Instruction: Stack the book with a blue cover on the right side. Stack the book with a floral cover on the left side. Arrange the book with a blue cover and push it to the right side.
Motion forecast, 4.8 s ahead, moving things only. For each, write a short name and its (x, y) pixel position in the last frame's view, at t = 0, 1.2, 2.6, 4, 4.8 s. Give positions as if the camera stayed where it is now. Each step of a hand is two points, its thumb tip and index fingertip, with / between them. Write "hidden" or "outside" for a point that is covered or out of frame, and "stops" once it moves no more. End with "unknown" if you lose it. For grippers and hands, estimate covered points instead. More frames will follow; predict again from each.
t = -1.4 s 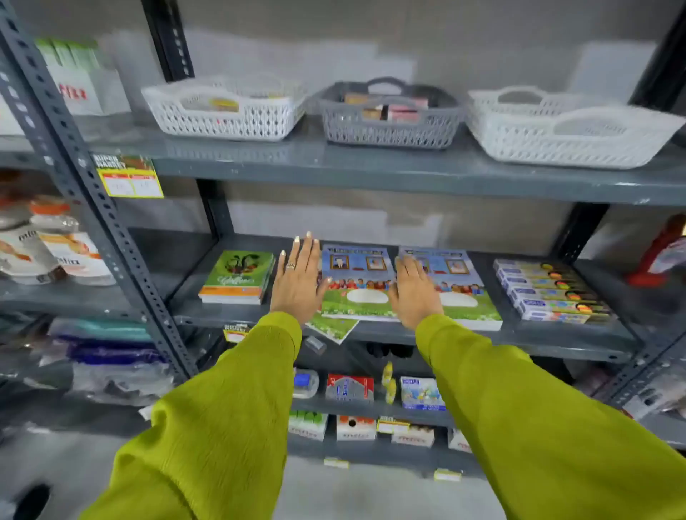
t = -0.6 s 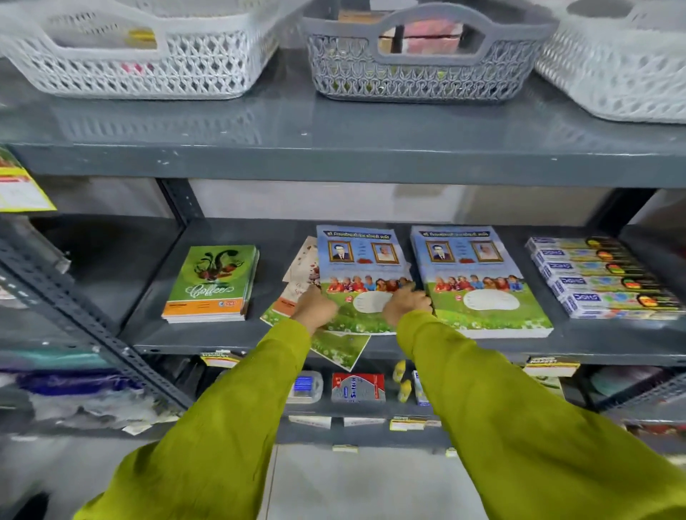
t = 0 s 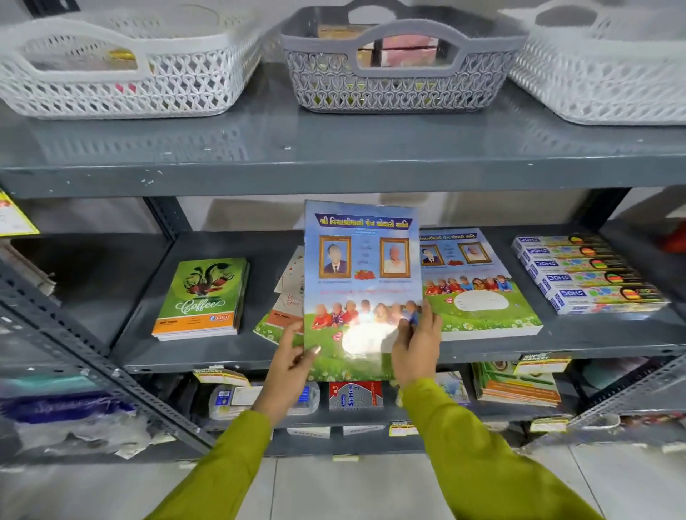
blue cover notebook: (362, 289) (466, 276) stops
blue cover notebook: (274, 327) (274, 327) (274, 327) (274, 327) (330, 298)
floral cover notebook: (293, 287) (318, 293) (208, 293) hidden hidden
floral cover notebook: (284, 311) (284, 311) (319, 276) (211, 294) (210, 295)
left hand: (318, 348)/(314, 324) (290, 310)/(282, 311) (269, 308)/(276, 303) (170, 321)/(172, 314) (294, 307)/(280, 289)
right hand: (407, 319)/(427, 298) (348, 319)/(348, 321) (345, 271)/(360, 250) (242, 317)/(247, 316) (369, 307)/(364, 312)

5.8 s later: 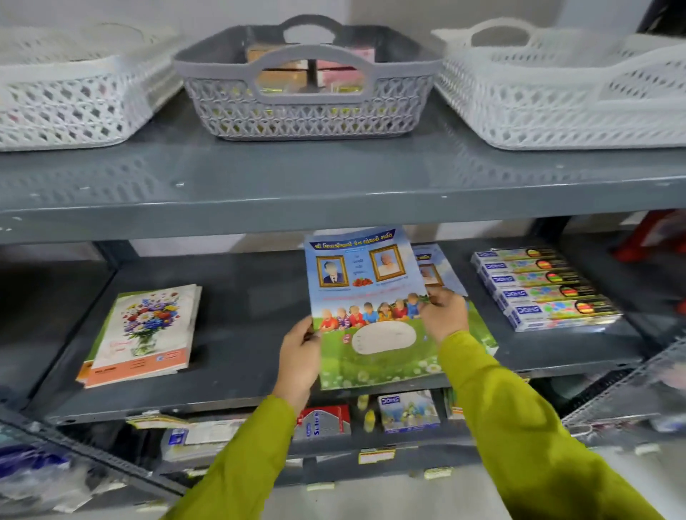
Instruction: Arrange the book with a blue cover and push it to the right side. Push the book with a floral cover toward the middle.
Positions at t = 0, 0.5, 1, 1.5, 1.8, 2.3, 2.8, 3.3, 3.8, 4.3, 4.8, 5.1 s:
blue cover notebook: (370, 307) (418, 307) (427, 302) stops
left hand: (320, 337)/(333, 318) (374, 314)/(371, 304) (388, 289)/(385, 290) (421, 376)/(392, 345) (410, 363)/(384, 340) (415, 365)/(386, 343) (415, 366)/(385, 342) (413, 366)/(382, 340) (393, 368)/(350, 338) (114, 347)/(104, 340) (101, 345)/(112, 346) (99, 301)/(106, 319)
right hand: (422, 304)/(424, 296) (458, 306)/(473, 291) (449, 296)/(453, 297) (476, 372)/(480, 326) (478, 355)/(487, 321) (474, 357)/(488, 324) (474, 358)/(487, 331) (475, 360)/(487, 331) (453, 356)/(481, 284) (236, 364)/(265, 329) (134, 370)/(156, 342) (143, 331)/(146, 325)

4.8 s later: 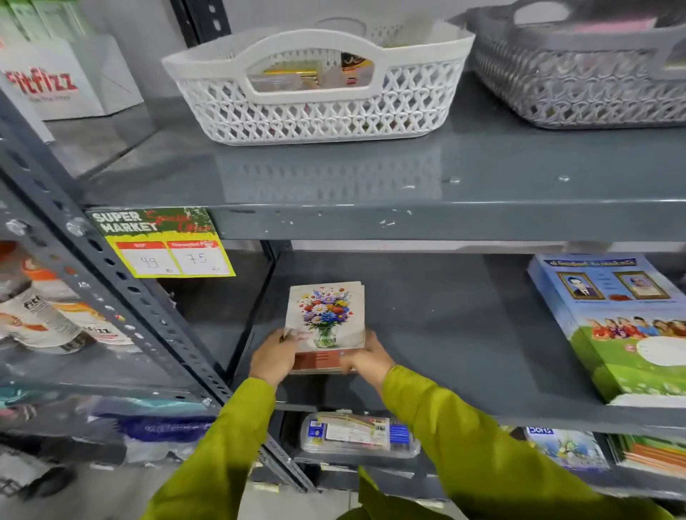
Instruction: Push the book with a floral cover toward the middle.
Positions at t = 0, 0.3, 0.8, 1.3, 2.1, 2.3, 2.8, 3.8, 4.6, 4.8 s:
floral cover notebook: (325, 325) (322, 326) (321, 324) (322, 323) (322, 323) (322, 323) (321, 323) (318, 325) (401, 333) (399, 333)
left hand: (295, 336)/(298, 338) (293, 293)/(289, 310) (312, 377)/(303, 357) (299, 376)/(284, 350) (300, 376)/(284, 353) (300, 373)/(285, 355) (298, 373)/(286, 361) (276, 304)/(295, 323) (368, 345)/(359, 333) (366, 344)/(361, 334)
right hand: (337, 367)/(345, 339) (345, 329)/(342, 322) (338, 376)/(343, 353) (339, 374)/(357, 348) (339, 374)/(359, 355) (341, 369)/(359, 348) (340, 372)/(359, 350) (363, 303)/(341, 319) (473, 323)/(447, 332) (498, 319)/(472, 331)

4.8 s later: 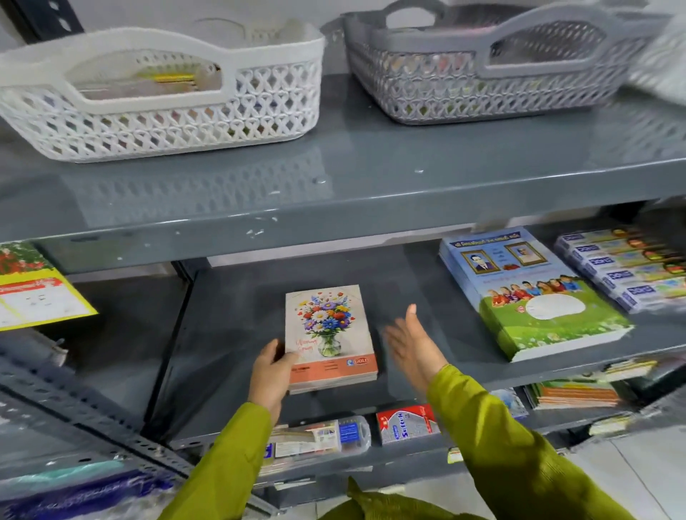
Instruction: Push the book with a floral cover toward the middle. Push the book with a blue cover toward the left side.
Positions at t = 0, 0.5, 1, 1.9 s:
blue cover notebook: (533, 289) (533, 289) (512, 290) (456, 297)
left hand: (296, 353)/(291, 343) (490, 323)/(473, 308) (512, 332)/(493, 319) (442, 339)/(419, 327)
right hand: (411, 305)/(395, 320) (600, 267)/(601, 276) (600, 264)/(559, 289) (528, 283)/(511, 295)

